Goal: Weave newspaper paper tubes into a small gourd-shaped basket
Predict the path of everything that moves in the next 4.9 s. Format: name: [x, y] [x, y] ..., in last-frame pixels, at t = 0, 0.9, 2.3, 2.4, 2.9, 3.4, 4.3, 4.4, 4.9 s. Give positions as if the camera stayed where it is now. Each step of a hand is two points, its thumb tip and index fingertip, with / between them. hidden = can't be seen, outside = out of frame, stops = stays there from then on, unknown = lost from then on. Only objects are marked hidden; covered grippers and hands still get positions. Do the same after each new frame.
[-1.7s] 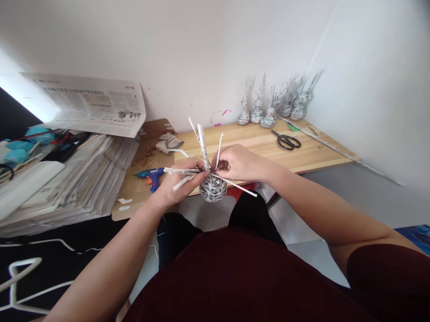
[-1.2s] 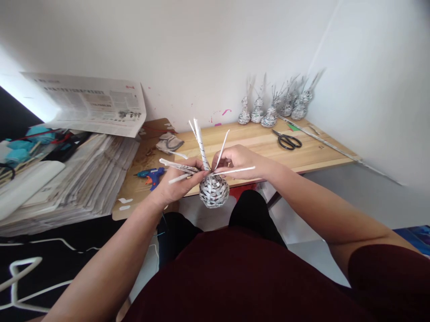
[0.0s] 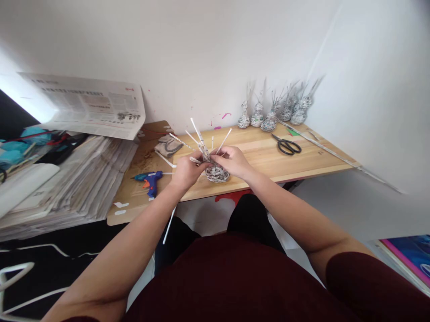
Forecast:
left hand: [210, 164]/[207, 162] [213, 161]/[210, 164] [214, 155]/[210, 159] [214, 155]/[212, 158] [218, 163]/[213, 152] [218, 161]/[208, 161] [218, 162]/[214, 165] stops
right hand: [210, 157]/[209, 157] [214, 155]/[217, 157] [218, 162]/[218, 161] [216, 162]/[218, 161] [216, 157]/[217, 158] [216, 157]/[221, 159] [217, 156]/[223, 158] [216, 157]/[222, 158] [212, 158]/[221, 158]

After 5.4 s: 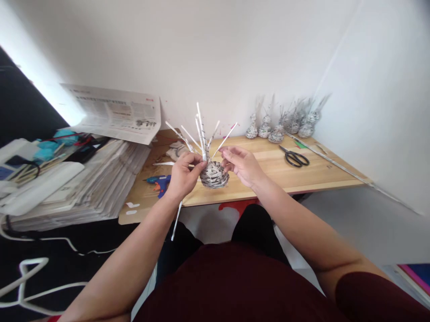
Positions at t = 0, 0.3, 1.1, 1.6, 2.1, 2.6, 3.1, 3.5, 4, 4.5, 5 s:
woven newspaper gourd basket: [214, 174] [185, 167] [149, 178] [122, 186] [165, 181] [176, 186] [178, 189] [182, 190] [183, 191] [182, 189] [181, 187]
blue hot glue gun: [160, 182] hidden hidden [183, 182] [203, 165] [209, 167] [208, 172] [211, 176] [213, 179] [208, 191] [219, 181]
left hand: [205, 163]/[202, 166] [165, 155]/[162, 158] unknown
right hand: [222, 152]/[222, 154] [217, 155]/[215, 164] unknown

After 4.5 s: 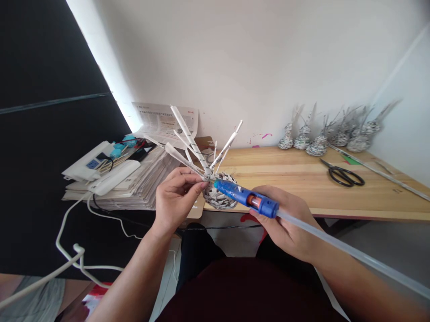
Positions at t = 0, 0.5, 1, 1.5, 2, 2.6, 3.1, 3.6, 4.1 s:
woven newspaper gourd basket: [220, 193] [219, 191] [196, 170] [212, 172] [264, 185] [278, 182] [280, 179] [277, 187] [275, 187]
blue hot glue gun: [247, 198] [259, 190] [220, 188] [193, 174] [203, 181] stops
left hand: [205, 184]/[203, 181] [205, 183]/[204, 181] [180, 161]/[178, 159] [202, 165]/[202, 165] [260, 178]/[262, 179] [265, 191]/[276, 183] [264, 184]/[258, 174] [281, 182]/[270, 162] [280, 184]/[268, 176]
right hand: [253, 209]/[249, 199] [259, 203]/[255, 192] [218, 181]/[215, 193] [198, 189]/[198, 190] [270, 179]/[267, 172] [286, 169]/[284, 170] [293, 160]/[293, 166] [291, 162]/[293, 163] [281, 182]/[282, 181]

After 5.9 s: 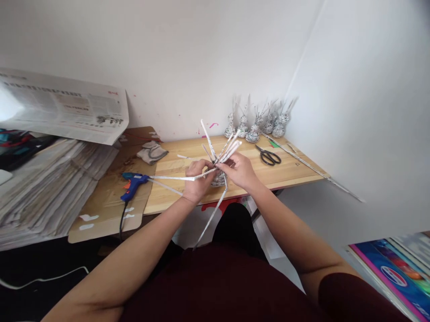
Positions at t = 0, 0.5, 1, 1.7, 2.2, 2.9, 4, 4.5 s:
woven newspaper gourd basket: [218, 176] [228, 169] [226, 175] [225, 176] [228, 178] [223, 187] stops
left hand: [217, 171]/[211, 170] [190, 160]/[190, 166] [224, 165]/[229, 160] [220, 167]/[224, 165] [221, 168]/[216, 172] [225, 174]/[223, 172] [221, 170]/[216, 173] [222, 171]/[215, 173]
right hand: [217, 164]/[218, 162] [233, 153]/[233, 156] [227, 157]/[226, 161] [228, 160]/[225, 163] [238, 161]/[234, 165] [229, 168]/[226, 170] [222, 160]/[222, 165] [223, 159]/[221, 164]

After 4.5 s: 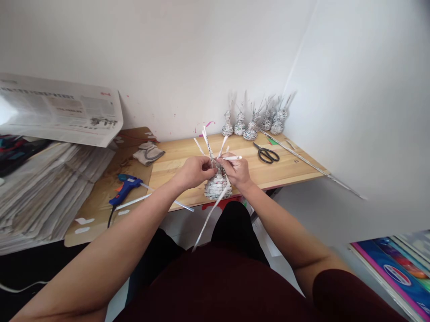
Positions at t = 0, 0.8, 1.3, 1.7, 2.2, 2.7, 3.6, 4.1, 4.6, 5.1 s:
woven newspaper gourd basket: [218, 186] [214, 185] [200, 166] [202, 165] [208, 178] stops
left hand: [216, 171]/[210, 173] [216, 169]/[213, 168] [192, 150]/[192, 153] [194, 152]/[198, 153] [204, 163]/[203, 167] [204, 167]/[202, 167] [202, 166]/[204, 165] [203, 167]/[204, 167] [203, 159]/[202, 163] [207, 157]/[204, 160]
right hand: [217, 158]/[216, 163] [215, 154]/[213, 160] [198, 159]/[206, 150] [212, 161]/[202, 149] [209, 167]/[208, 167] [210, 166]/[207, 167] [208, 165]/[206, 167] [210, 165]/[207, 167] [207, 168]/[205, 169] [206, 168]/[209, 169]

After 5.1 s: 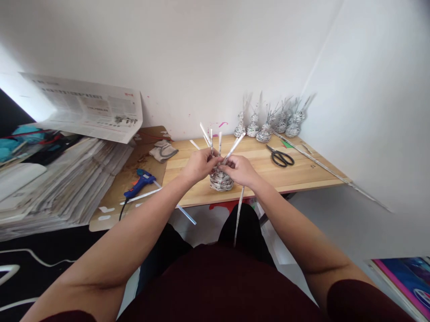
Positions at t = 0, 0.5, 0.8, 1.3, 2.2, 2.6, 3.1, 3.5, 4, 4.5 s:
left hand: [221, 158]/[218, 161] [215, 161]/[207, 171] [208, 168]/[217, 167] [208, 173]/[203, 182] [214, 168]/[214, 169] [216, 168]/[216, 171] [215, 162]/[219, 165] [219, 168]/[222, 163] [213, 186]/[208, 187] [221, 181]/[220, 171]
right hand: [219, 168]/[222, 169] [220, 166]/[219, 168] [219, 168]/[218, 172] [219, 171]/[219, 173] [220, 171]/[221, 173] [222, 171]/[223, 172] [232, 169]/[232, 171] [231, 169]/[232, 171] [228, 173]/[227, 175] [231, 171]/[229, 174]

